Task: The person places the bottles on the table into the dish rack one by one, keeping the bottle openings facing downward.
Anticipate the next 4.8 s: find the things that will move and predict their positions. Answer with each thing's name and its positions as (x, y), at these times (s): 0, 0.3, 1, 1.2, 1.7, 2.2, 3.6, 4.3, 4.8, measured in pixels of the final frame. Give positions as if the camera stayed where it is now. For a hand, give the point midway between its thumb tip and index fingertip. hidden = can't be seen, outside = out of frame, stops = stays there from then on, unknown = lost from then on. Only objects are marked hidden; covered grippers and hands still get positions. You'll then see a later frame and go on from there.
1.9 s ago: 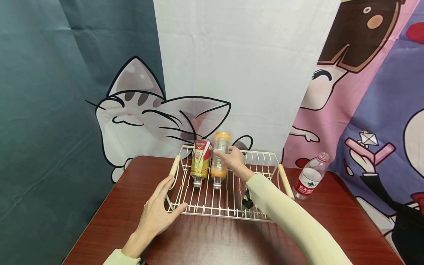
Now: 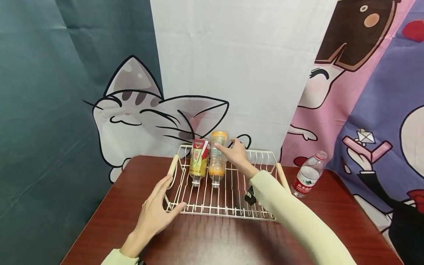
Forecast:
clear water bottle with red and white label: (308, 175) (308, 175) (308, 175) (308, 175) (308, 175) (308, 175) (309, 174) (315, 174) (324, 174)
right hand: (224, 141) (231, 133) (271, 149) (282, 161) (297, 177) (320, 177) (307, 178) (312, 177) (318, 176)

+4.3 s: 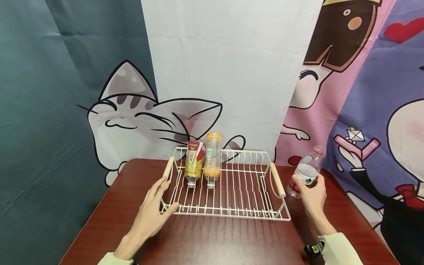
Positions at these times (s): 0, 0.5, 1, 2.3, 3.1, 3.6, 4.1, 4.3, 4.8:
clear water bottle with red and white label: (307, 172) (314, 171) (313, 174) (288, 178) (253, 193) (247, 198) (243, 196) (242, 190) (245, 184)
left hand: (172, 193) (172, 194) (172, 193) (190, 187) (233, 196) (236, 202) (233, 200) (228, 195) (230, 196)
right hand: (305, 175) (310, 173) (310, 178) (296, 180) (258, 193) (252, 198) (248, 198) (267, 185) (277, 173)

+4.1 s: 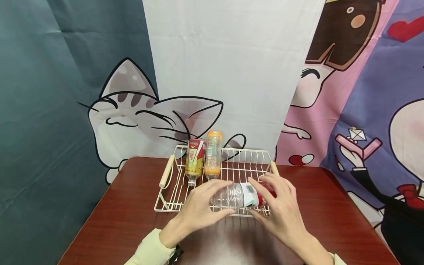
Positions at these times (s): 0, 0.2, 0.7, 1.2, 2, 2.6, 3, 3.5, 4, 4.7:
clear water bottle with red and white label: (243, 195) (243, 189) (246, 183) (256, 188) (261, 182) (267, 173) (268, 172) (264, 163) (250, 146) (244, 141)
left hand: (233, 199) (228, 194) (230, 195) (239, 203) (220, 207) (169, 192) stops
right hand: (248, 197) (267, 185) (278, 172) (262, 180) (269, 172) (275, 162) (275, 162) (269, 150) (251, 132) (243, 129)

